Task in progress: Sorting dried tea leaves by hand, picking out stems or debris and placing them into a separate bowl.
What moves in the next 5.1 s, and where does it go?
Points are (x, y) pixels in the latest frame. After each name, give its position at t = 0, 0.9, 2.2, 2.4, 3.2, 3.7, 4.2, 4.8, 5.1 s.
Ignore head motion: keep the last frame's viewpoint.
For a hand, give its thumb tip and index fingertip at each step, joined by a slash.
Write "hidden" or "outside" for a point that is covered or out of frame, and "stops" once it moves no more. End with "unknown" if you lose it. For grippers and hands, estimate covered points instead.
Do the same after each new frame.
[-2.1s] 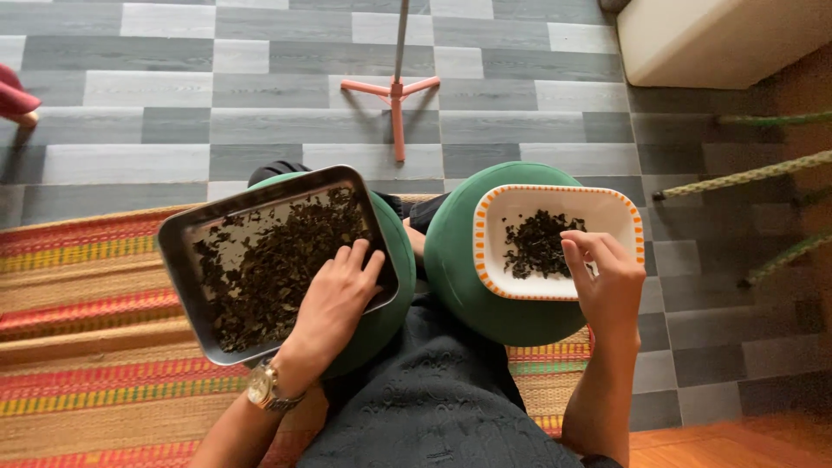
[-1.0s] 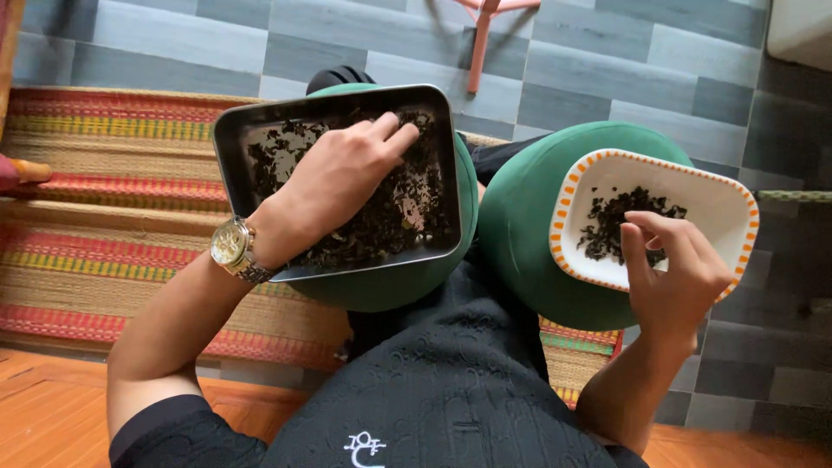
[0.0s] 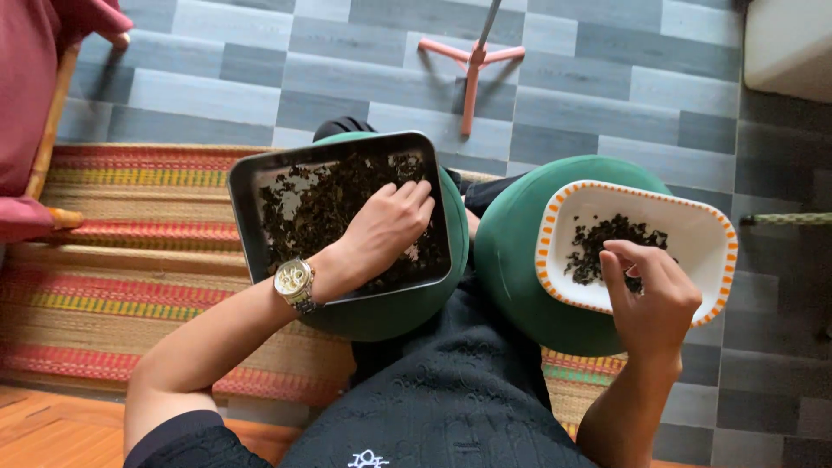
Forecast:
small dried tea leaf piece: hidden (404, 232) (401, 234) (405, 239) (398, 262) hidden hidden hidden hidden
left hand: (418, 213)/(420, 214) (406, 236)/(403, 234) (400, 237)/(402, 228) (398, 245)/(406, 241) (409, 261)/(375, 254) (393, 278)/(371, 259) (373, 282)/(343, 255) (341, 230)/(355, 205) (383, 270)/(391, 209)
right hand: (609, 250)/(609, 248) (413, 234)/(402, 225) (410, 239)/(414, 221) (413, 247)/(416, 231) (405, 259)/(397, 254) (518, 246)/(510, 246) (641, 262)/(643, 257) (557, 247)/(575, 251) (537, 245)/(552, 250)

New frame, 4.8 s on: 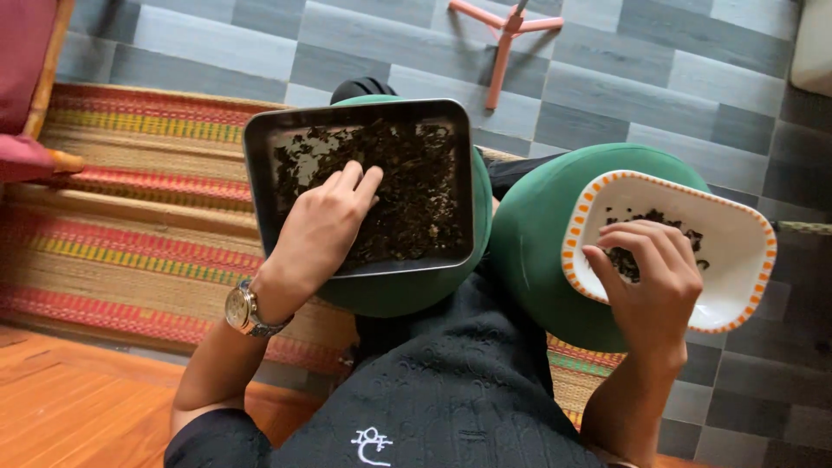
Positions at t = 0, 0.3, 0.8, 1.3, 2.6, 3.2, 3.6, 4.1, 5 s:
left hand: (355, 200)/(373, 175) (397, 246)/(412, 182) (388, 207)/(408, 197) (389, 178)/(419, 148) (376, 161)/(376, 143) (413, 140)/(419, 144) (412, 141)/(422, 142) (409, 150)/(416, 151) (410, 168)/(409, 168)
right hand: (586, 239)/(605, 245) (565, 235)/(581, 242) (568, 244)/(582, 243) (573, 248)/(586, 246) (577, 247)/(589, 248) (574, 247)/(587, 247) (572, 248)/(584, 247) (572, 249)/(585, 253) (556, 248)/(567, 249)

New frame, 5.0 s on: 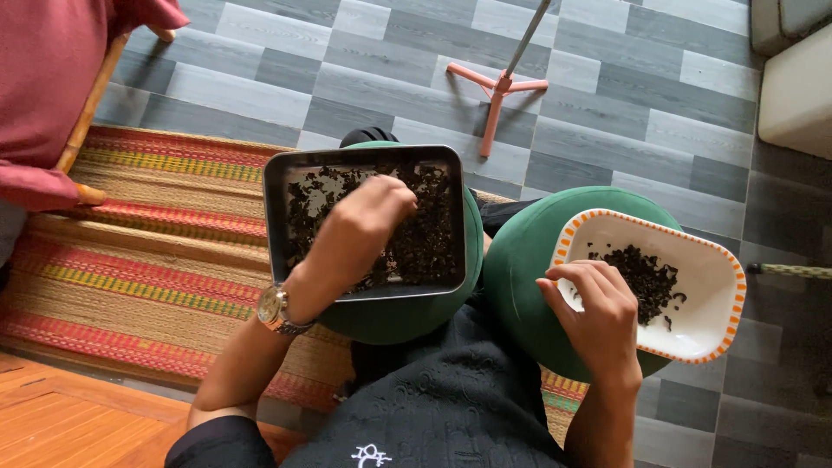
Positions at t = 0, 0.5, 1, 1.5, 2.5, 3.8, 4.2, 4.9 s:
small dried tea leaf piece: (415, 208) (386, 201) (436, 264) (458, 282) (486, 283) hidden hidden hidden
left hand: (410, 203)/(409, 203) (387, 202)/(379, 196) (432, 262)/(432, 260) (450, 275)/(449, 277) (471, 281)/(474, 277) (371, 184)/(367, 182) (366, 176)/(364, 177) (402, 197)/(404, 185)
right hand: (540, 277)/(550, 278) (530, 276)/(539, 274) (457, 272)/(458, 262) (470, 281)/(468, 281) (498, 281)/(497, 283) (472, 270)/(472, 270) stops

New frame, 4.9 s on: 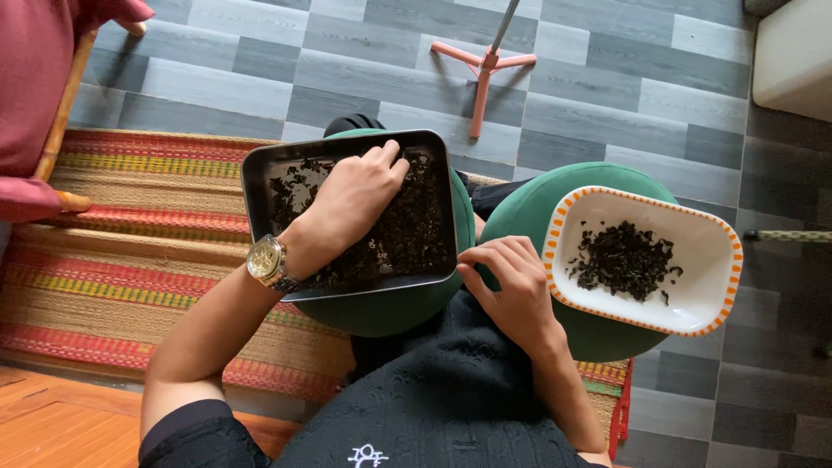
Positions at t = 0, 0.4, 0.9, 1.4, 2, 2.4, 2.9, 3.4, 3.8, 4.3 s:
small dried tea leaf piece: hidden hidden hidden hidden (393, 182) (396, 211) (407, 257) hidden hidden hidden
left hand: (388, 187)/(390, 174) (374, 186)/(387, 180) (373, 182)/(392, 175) (373, 184)/(390, 180) (387, 185)/(387, 182) (395, 211)/(397, 203) (402, 256)/(408, 253) (403, 258)/(391, 262) (362, 250)/(332, 221) (366, 250)/(346, 213)
right hand: (459, 261)/(460, 258) (461, 261)/(462, 258) (457, 261)/(459, 260) (459, 261)/(460, 260) (460, 261)/(462, 260) (445, 248)/(448, 245) (407, 255)/(409, 254) (482, 253)/(484, 253) (650, 274)/(655, 274) (457, 275)/(463, 257)

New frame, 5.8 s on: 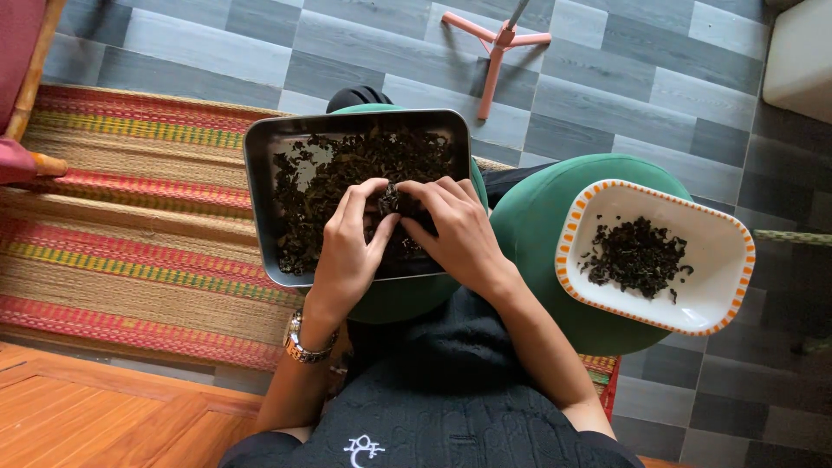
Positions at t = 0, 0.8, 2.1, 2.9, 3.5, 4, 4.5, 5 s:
curled dark tea leaf clump: (390, 199) (399, 197) (410, 206) (411, 204) (437, 230) hidden hidden hidden
left hand: (394, 214)/(386, 179) (400, 219)/(394, 186) (409, 215)/(405, 198) (402, 214)/(393, 189) (390, 210)/(393, 194) (413, 205)/(414, 193) (410, 203)/(413, 198) (413, 210)/(408, 205)
right hand: (403, 217)/(399, 184) (415, 200)/(409, 193) (417, 201)/(417, 200) (426, 201)/(430, 210) (438, 222)/(437, 224) (529, 237)/(525, 231) (699, 280)/(698, 279) (683, 279)/(693, 287)

